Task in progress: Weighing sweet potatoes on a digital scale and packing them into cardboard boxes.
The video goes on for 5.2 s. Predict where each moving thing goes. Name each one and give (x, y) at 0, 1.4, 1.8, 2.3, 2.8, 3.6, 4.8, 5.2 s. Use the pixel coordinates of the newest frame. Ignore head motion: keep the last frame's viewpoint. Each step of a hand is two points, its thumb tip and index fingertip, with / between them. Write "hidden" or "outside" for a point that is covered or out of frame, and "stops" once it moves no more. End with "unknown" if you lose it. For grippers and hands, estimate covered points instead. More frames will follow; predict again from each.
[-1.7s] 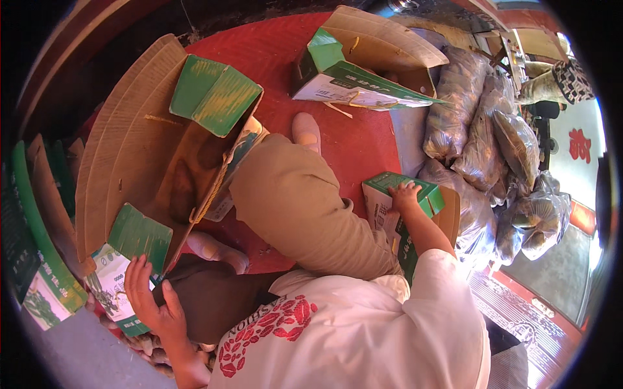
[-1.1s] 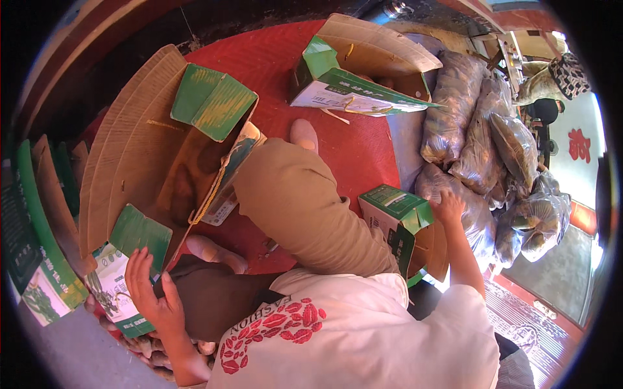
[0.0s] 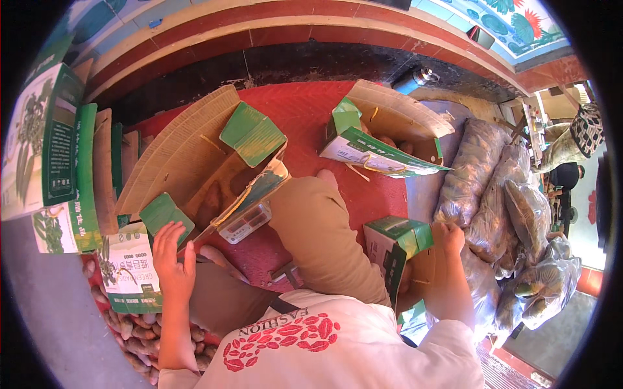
green and white cardboard radish box: (209, 170) (209, 170) (209, 170) (209, 170) (209, 170) (215, 180) (202, 183) (155, 222)
open green and white cardboard box: (387, 134) (380, 135) (386, 131) (384, 128) (385, 130) (384, 134) (328, 139) hidden
large sweet potato: (243, 180) (243, 180) (243, 180) (243, 180) (243, 180) (243, 180) (229, 179) (183, 174)
left hand: (188, 245)/(184, 231) (211, 234)/(198, 222) (210, 244)/(197, 235) (228, 305)/(216, 301) (217, 286)/(205, 280) (225, 237)/(223, 232) (242, 228)/(241, 229) (208, 194)/(170, 183)
right hand: (444, 224)/(447, 226) (403, 147)/(408, 147) (402, 145)/(404, 142) (398, 138)/(399, 133) (399, 142)/(402, 137) (397, 142)/(402, 135) (246, 188)/(226, 178) (188, 187)/(166, 151)

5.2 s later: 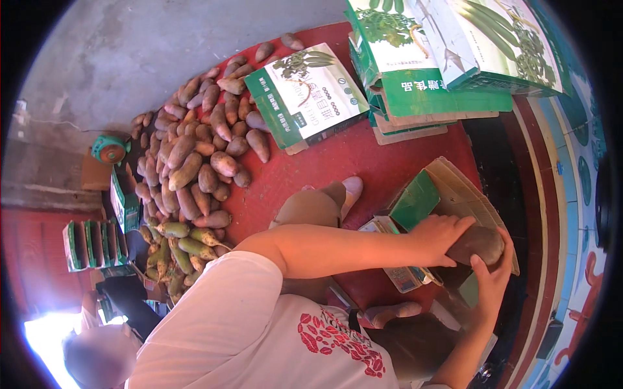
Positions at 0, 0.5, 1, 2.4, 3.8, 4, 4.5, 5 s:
green and white cardboard radish box: (448, 214) (448, 214) (448, 214) (470, 226) (494, 225) (406, 123) (200, 67) (322, 86)
large sweet potato: (477, 245) (342, 109) (229, 149) hidden hidden hidden hidden hidden
left hand: (453, 260)/(467, 222) (356, 150)/(339, 122) (254, 148)/(235, 144) (417, 229)/(456, 189) (347, 292)/(364, 203) (283, 335)/(259, 196) (229, 114)/(223, 105) (276, 100)/(280, 100)
right hand: (472, 257)/(495, 228) (451, 252)/(452, 245) (441, 239)/(445, 227) (457, 263)/(465, 252) (568, 335)/(571, 328) unknown

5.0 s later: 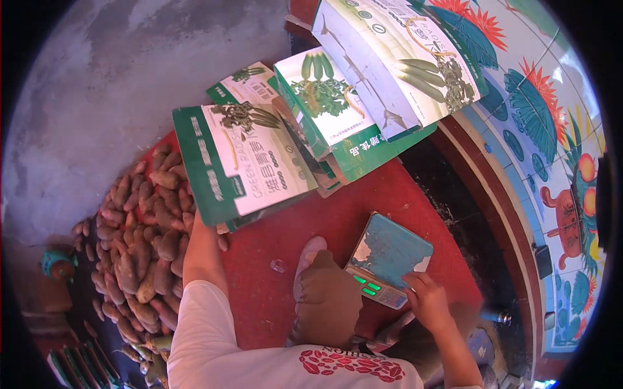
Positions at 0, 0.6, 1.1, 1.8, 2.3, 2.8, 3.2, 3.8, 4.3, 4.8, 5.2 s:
green and white cardboard radish box: (248, 160) (233, 145) (251, 152) stops
white box with large green radish picture: (399, 58) (399, 58) (399, 58) (399, 58) (399, 58) (399, 58) (399, 58) (399, 58) (399, 58) (359, 45) (341, 46)
green and white box with leafy picture: (336, 112) (336, 112) (336, 112) (336, 112) (336, 112) (336, 112) (336, 112) (336, 112) (336, 112) (336, 112) (300, 88)
left hand: (207, 187)/(210, 185) (186, 185)/(188, 182) (178, 178)/(170, 169) (234, 219)/(215, 204) (243, 262)/(220, 251) (317, 220)/(303, 211) (326, 193)/(322, 195) (315, 169)/(317, 166) (327, 159)/(330, 155) (330, 114)/(332, 114) (315, 99)/(322, 96)
right hand: (408, 291)/(407, 279) (431, 287)/(432, 279) (477, 321)/(482, 317) (451, 337)/(452, 335) (459, 266)/(458, 257) (443, 262)/(443, 254) (442, 278)/(442, 272) (433, 267)/(433, 259) (421, 162)/(429, 141) (378, 70)/(368, 41) (364, 58)/(349, 31)

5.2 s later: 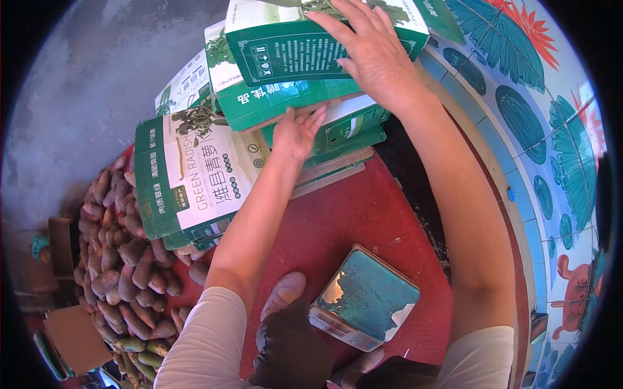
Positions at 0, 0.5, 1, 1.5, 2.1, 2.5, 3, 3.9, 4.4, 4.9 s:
green and white cardboard radish box: (200, 175) (200, 175) (199, 170) (200, 151) (205, 158) stops
green and white cardboard radish box: (220, 235) (220, 235) (220, 235) (220, 235) (219, 223) (228, 207) (231, 212) stops
white box with large green radish picture: (326, 34) (335, 36) (351, 32) stops
dark tapered sweet potato: (200, 272) (200, 272) (200, 272) (200, 272) (200, 272) (200, 272) (200, 272) (168, 242) hidden hidden
left hand: (294, 106)/(306, 102) (305, 138)/(313, 139) (223, 227)/(221, 225) (216, 197)/(220, 200) (224, 232)/(225, 235) (220, 198)/(228, 199) (232, 220)/(231, 221) (187, 249)/(160, 243) (215, 272)/(206, 260) (208, 264)/(202, 249)
right hand: (352, 52)/(324, 8) (368, 66)/(347, 17) (371, 202)/(374, 168) (363, 270)/(364, 250) (362, 307)/(363, 292) (365, 322)/(365, 306) (369, 328)/(369, 313) (367, 332)/(364, 318) (369, 335)/(370, 319) (446, 360)/(454, 352)

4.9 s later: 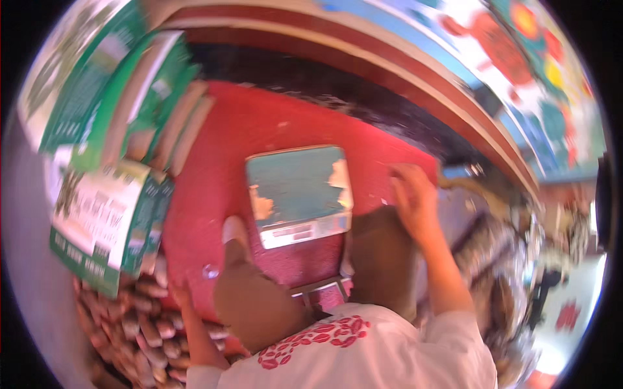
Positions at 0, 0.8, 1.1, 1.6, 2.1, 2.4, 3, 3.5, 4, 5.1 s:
left hand: (179, 283)/(165, 277) (201, 292)/(193, 286) (199, 300)/(195, 298) (244, 338)/(241, 337) (258, 357)/(256, 358) (266, 347)/(263, 347) (245, 317)/(240, 313) (258, 344)/(254, 342) (277, 358)/(266, 361) (268, 366)/(272, 368)
right hand: (393, 183)/(392, 169) (424, 223)/(428, 215) (439, 223)/(440, 219) (443, 163)/(438, 168) (391, 156)/(390, 148) (382, 161)/(380, 152) (441, 175)/(436, 176) (441, 177)/(434, 174) (424, 171)/(415, 164) (413, 165)/(408, 156)

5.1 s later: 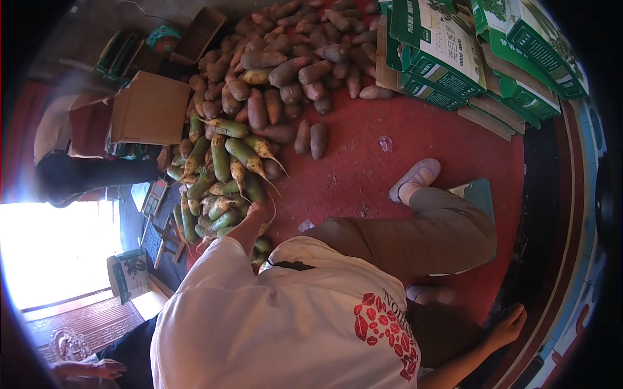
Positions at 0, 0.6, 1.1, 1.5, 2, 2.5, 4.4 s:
left hand: (272, 201)/(264, 205) (332, 184)/(331, 182) (451, 197)/(450, 187) (460, 211)/(462, 195) (458, 212)/(460, 196) (436, 183)/(439, 174) (469, 148)/(475, 135)
right hand: (523, 307)/(522, 305) (521, 315)/(518, 313) (519, 321)/(518, 316) (518, 323)/(518, 318) (517, 326)/(515, 322) (513, 319)/(513, 321) outside

